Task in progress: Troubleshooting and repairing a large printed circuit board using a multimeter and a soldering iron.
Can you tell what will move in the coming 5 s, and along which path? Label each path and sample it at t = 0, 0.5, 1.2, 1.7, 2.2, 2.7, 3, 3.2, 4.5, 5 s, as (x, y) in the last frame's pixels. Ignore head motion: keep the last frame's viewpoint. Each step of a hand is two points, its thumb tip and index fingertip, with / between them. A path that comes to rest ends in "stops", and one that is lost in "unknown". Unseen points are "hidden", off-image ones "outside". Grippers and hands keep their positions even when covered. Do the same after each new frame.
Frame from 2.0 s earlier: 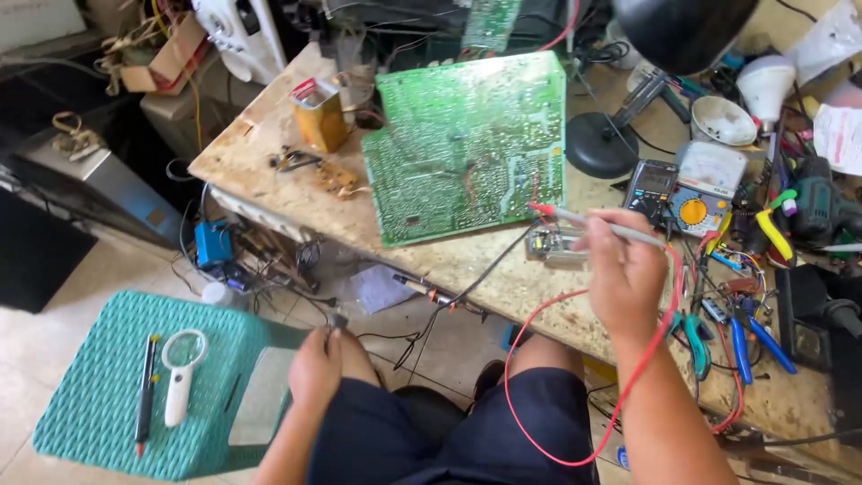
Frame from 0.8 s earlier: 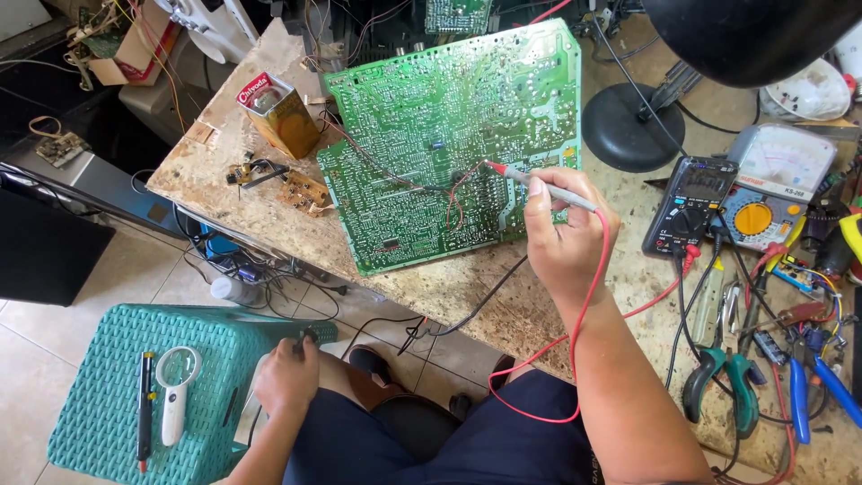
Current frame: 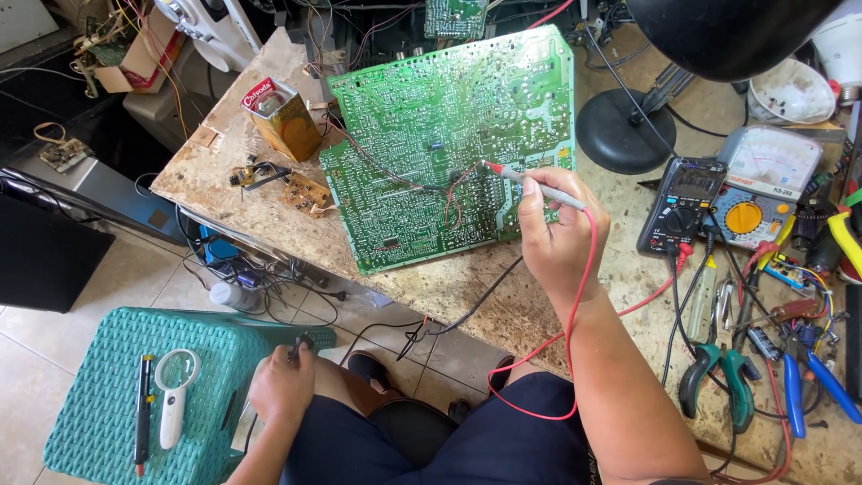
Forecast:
grey and red multimeter probe: (536, 187) (537, 190) (532, 193) (541, 182) (541, 183) (539, 185) (539, 189) (532, 184) (531, 184) (537, 205)
black power plug: (299, 348) (298, 350) (274, 309) (225, 277) (225, 265) (229, 260) (223, 260) (225, 259) (272, 295) (340, 345)
left hand: (302, 346)/(291, 353) (302, 346)/(292, 353) (275, 323)/(281, 330) (232, 266)/(222, 266) (232, 259)/(223, 260) (240, 253)/(230, 251) (235, 254)/(230, 254) (237, 253)/(232, 257) (273, 308)/(270, 310) (342, 350)/(334, 352)
right hand: (532, 182)/(526, 180) (532, 185)/(519, 182) (521, 186)/(510, 183) (537, 178)/(533, 176) (537, 181)/(532, 177) (533, 181)/(527, 181) (530, 183)/(519, 183) (531, 183)/(518, 183) (522, 186)/(516, 183) (536, 199)/(529, 194)

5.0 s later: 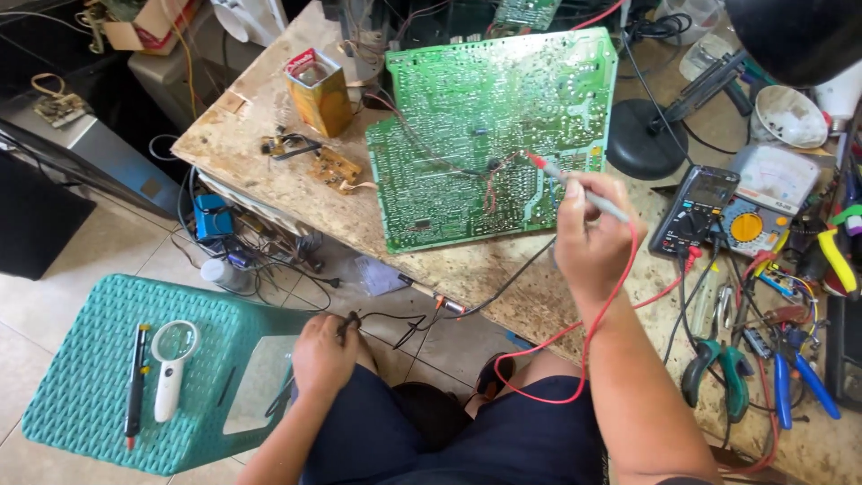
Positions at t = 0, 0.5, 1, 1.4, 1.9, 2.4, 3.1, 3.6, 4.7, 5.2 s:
black power plug: (347, 323) (333, 328) (333, 327) (332, 326) (256, 267) (242, 235) (238, 232) (235, 239) (324, 329) (306, 318)
left hand: (350, 328)/(341, 330) (336, 326)/(327, 332) (338, 326)/(327, 332) (337, 326)/(326, 334) (257, 279)/(257, 283) (252, 228)/(242, 226) (249, 224)/(238, 226) (248, 230)/(238, 230) (329, 329)/(322, 330) (313, 318)/(307, 321)
right hand: (579, 185)/(571, 179) (575, 197)/(566, 196) (567, 195)/(558, 196) (567, 193)/(558, 196) (565, 191)/(561, 194) (563, 193)/(558, 192) (568, 195)/(559, 198) (568, 191)/(553, 195) (569, 194)/(560, 200) (571, 194)/(562, 195)

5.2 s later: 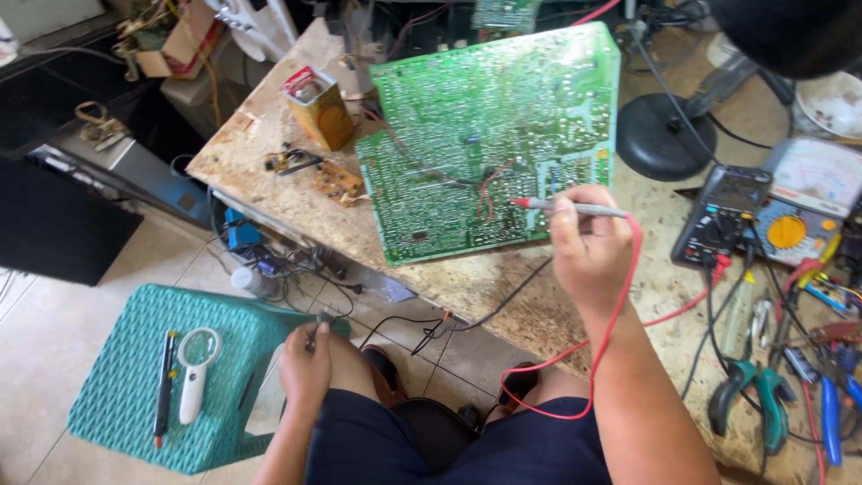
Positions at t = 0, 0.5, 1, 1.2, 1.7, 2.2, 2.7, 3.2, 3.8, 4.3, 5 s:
grey and red multimeter probe: (571, 207) (575, 206) (572, 207) (576, 207) (570, 207) (574, 208) (565, 215) (735, 200) (772, 198) (782, 203) (682, 216)
black power plug: (318, 327) (250, 270) (256, 247) (256, 246) (250, 248) (249, 254) (347, 341) (342, 337) (334, 334) stops
left hand: (324, 328)/(320, 329) (260, 266)/(253, 263) (266, 243)/(259, 240) (266, 240)/(257, 238) (264, 239)/(256, 240) (262, 243)/(254, 242) (351, 346)/(345, 335) (347, 348)/(337, 338) (336, 344)/(324, 342) stops
right hand: (567, 203)/(559, 203) (567, 199)/(561, 205) (566, 200)/(560, 204) (565, 202)/(559, 203) (566, 203)/(558, 210) (566, 201)/(557, 208) (559, 211)/(556, 212) (733, 190)/(723, 191) (777, 191)/(760, 189) (783, 199)/(772, 190) (678, 209)/(666, 208)

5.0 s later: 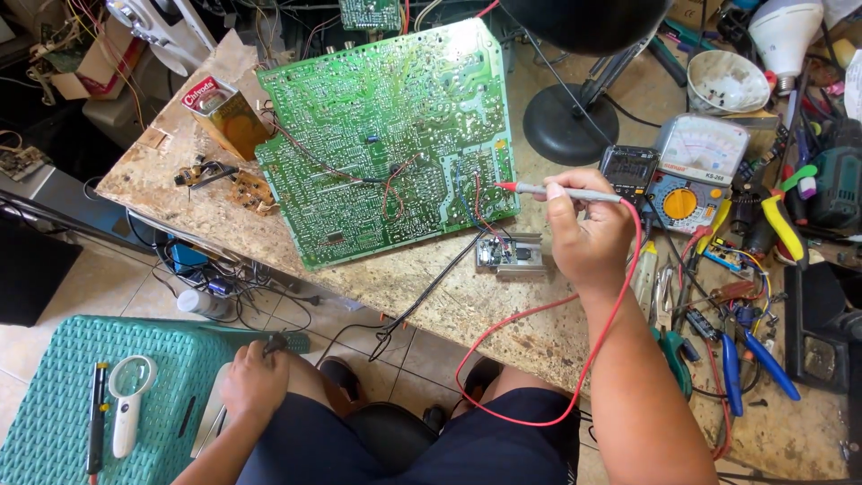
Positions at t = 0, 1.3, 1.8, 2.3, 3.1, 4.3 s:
grey and red multimeter probe: (562, 193) (569, 175) (568, 174) (568, 176) (567, 175) (564, 182)
right hand: (556, 186)/(548, 187) (564, 175)/(560, 164) (564, 173)/(559, 163) (563, 173)/(557, 163) (561, 174)/(557, 165) (558, 178)/(553, 169)

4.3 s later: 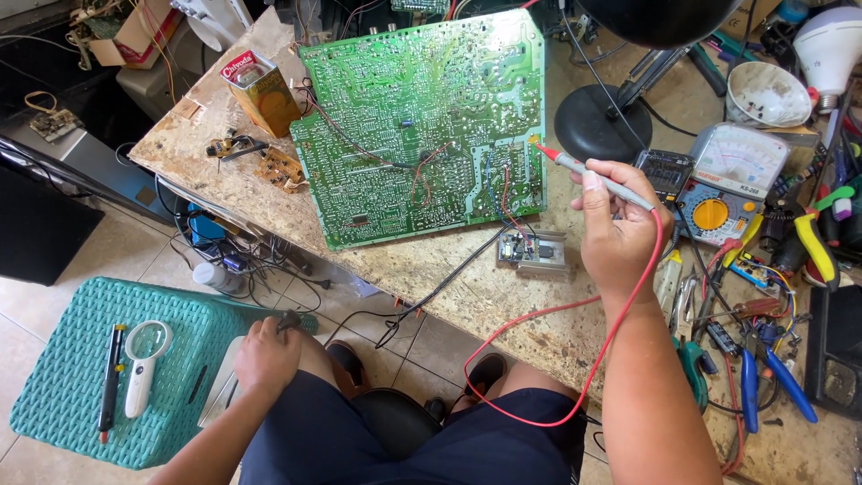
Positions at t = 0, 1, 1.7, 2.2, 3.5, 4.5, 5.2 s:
grey and red multimeter probe: (598, 179) (597, 181) (594, 181) (593, 180) (534, 208) (515, 192) (509, 191)
black power plug: (287, 322) (287, 322) (287, 321) (288, 321) (277, 326) (266, 327) (266, 328)
left hand: (294, 331)/(281, 329) (294, 331)/(282, 328) (293, 331)/(282, 330) (294, 331)/(281, 329) (282, 336)/(268, 335) (267, 334)/(258, 334) (268, 336)/(257, 332)
right hand: (592, 175)/(588, 165) (589, 175)/(584, 167) (589, 177)/(583, 167) (588, 178)/(582, 168) (519, 201)/(515, 196) (504, 186)/(502, 193) (499, 187)/(496, 192)

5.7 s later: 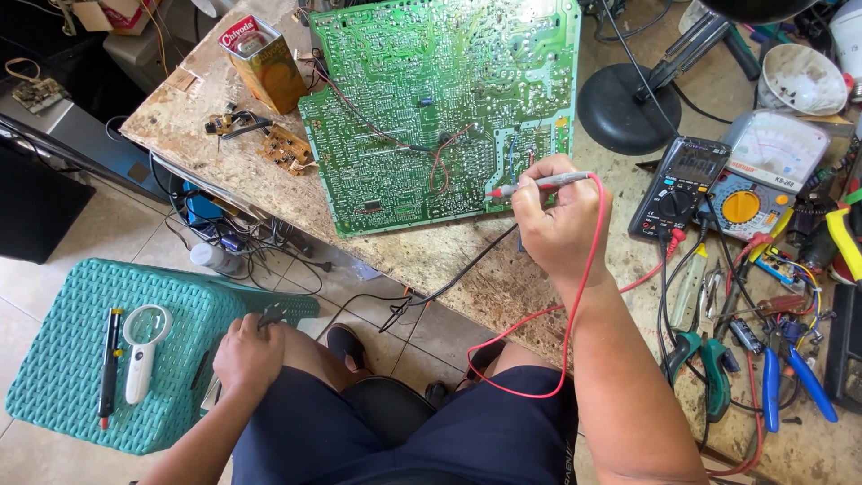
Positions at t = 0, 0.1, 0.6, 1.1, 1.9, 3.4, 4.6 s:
black power plug: (271, 315) (271, 316) (271, 315) (271, 315) (270, 316) (266, 323) (201, 222)
left hand: (271, 324)/(261, 319) (274, 325)/(261, 323) (275, 325)/(262, 322) (275, 325)/(261, 324) (274, 325)/(261, 324) (273, 323)/(262, 328) (214, 223)/(205, 219)

